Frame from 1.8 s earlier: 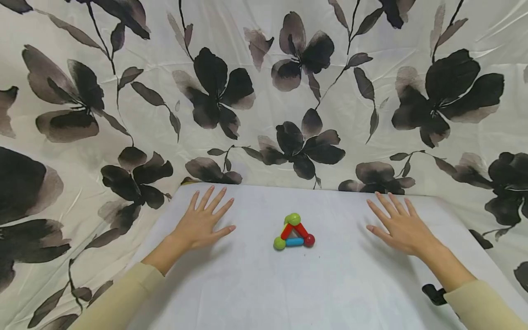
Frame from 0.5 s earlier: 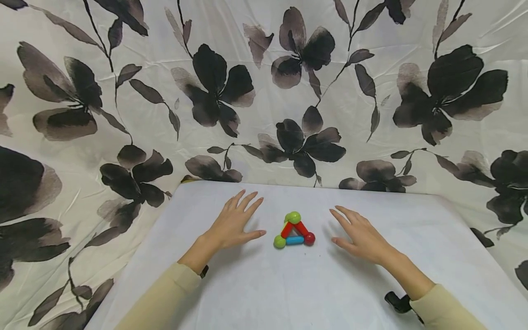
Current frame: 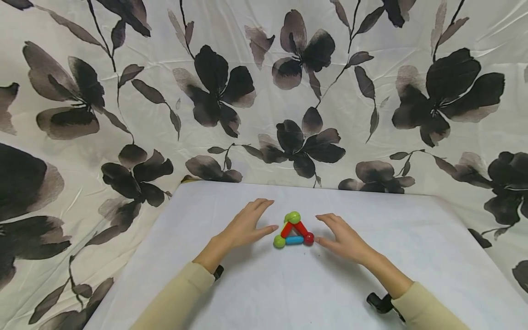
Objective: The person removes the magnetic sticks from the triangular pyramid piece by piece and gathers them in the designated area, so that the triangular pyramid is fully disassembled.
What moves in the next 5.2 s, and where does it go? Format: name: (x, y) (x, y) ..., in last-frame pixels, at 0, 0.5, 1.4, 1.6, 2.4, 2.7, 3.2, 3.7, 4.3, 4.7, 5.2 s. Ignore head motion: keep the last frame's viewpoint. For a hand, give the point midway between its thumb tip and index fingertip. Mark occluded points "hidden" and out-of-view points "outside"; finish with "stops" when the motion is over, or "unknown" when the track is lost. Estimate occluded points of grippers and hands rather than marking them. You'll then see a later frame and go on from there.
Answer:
green magnetic ball: (295, 217) (295, 217) (295, 216) (295, 216) (282, 212) (277, 212) (269, 213) (264, 221) (264, 228) stops
red magnetic stick: (286, 230) (286, 230) (286, 230) (286, 230) (280, 228) (278, 227) (274, 228) (274, 233) (276, 237) stops
red magnetic stick: hidden hidden hidden hidden hidden (284, 217) (279, 216) (277, 220) (278, 224) stops
green magnetic ball: (279, 242) (279, 242) (279, 242) (279, 242) (279, 242) (279, 242) (278, 243) (283, 246) (288, 246) stops
left hand: (268, 213) (281, 213) (290, 217) (290, 217) (278, 211) (273, 211) (265, 213) (259, 220) (258, 228) stops
right hand: (307, 226) (294, 227) (290, 228) (290, 228) (300, 228) (304, 229) (308, 231) (313, 232) (318, 233) stops

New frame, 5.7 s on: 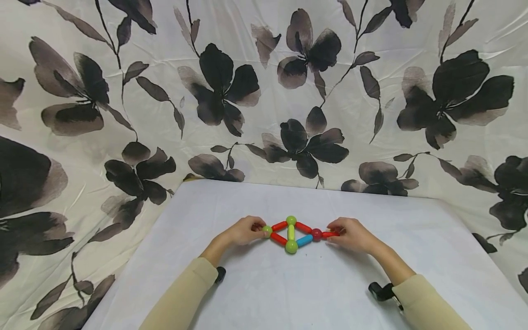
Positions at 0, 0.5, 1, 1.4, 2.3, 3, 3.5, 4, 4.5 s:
right hand: (318, 233) (295, 222) (274, 222) (270, 226) (269, 228) (271, 225) (280, 223) (283, 231) (271, 237)

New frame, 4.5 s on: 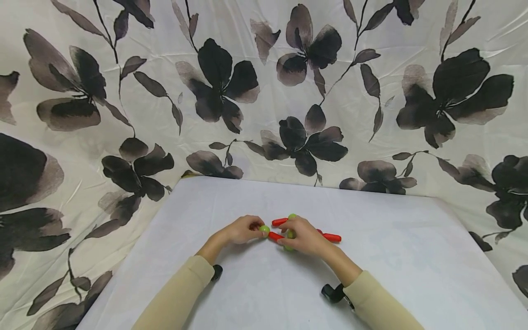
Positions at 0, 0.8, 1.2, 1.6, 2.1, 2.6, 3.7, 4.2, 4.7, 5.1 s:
green magnetic ball: (264, 231) (264, 231) (263, 227) (263, 227) (262, 225) (277, 208) (285, 200) stops
left hand: (258, 230) (258, 230) (257, 227) (256, 227) (256, 224) (271, 208) (275, 196) (263, 207) (263, 232) (268, 240)
right hand: (269, 234) (265, 238) (268, 243) (268, 242) (276, 242) (284, 244) stops

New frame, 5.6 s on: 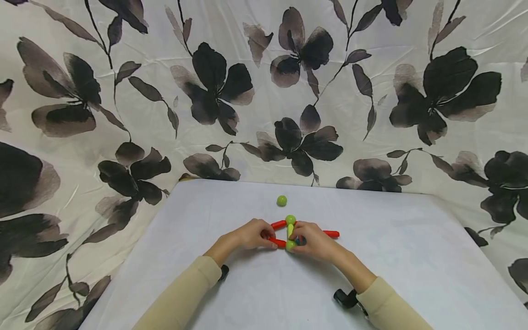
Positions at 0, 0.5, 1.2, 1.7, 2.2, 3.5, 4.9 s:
red magnetic stick: (278, 242) (278, 243) (277, 241) (274, 240) (256, 228) (224, 208) (224, 209)
left hand: (268, 243) (268, 243) (267, 242) (264, 241) (246, 231) (215, 211) (261, 223)
right hand: (281, 245) (281, 246) (282, 247) (282, 247) (283, 248) (282, 247) (288, 218)

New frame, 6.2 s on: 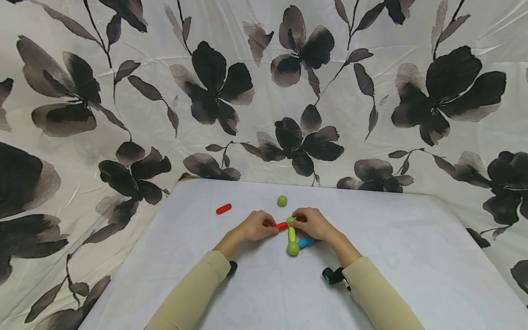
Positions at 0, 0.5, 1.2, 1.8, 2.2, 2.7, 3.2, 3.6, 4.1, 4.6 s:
red magnetic stick: (280, 226) (280, 228) (251, 225) (213, 224) (207, 221) stops
left hand: (270, 228) (268, 231) (241, 228) (205, 226) (198, 224) (197, 224) (196, 224) (204, 221) (246, 234) (278, 247)
right hand: (282, 219) (281, 220) (282, 220) (282, 220) (282, 220) (282, 219) (290, 218) (300, 226) (296, 241) (293, 245)

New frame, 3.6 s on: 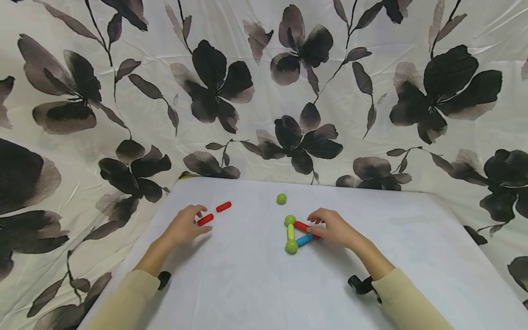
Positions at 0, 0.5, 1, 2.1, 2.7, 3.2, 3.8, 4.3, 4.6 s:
green magnetic ball: (291, 247) (291, 247) (291, 247) (281, 239) stops
left hand: (204, 219) (246, 231) (277, 244) (275, 241) (273, 239) (272, 240) stops
right hand: (300, 224) (295, 238) (292, 242) (293, 242) (292, 243) (283, 228) (276, 233) stops

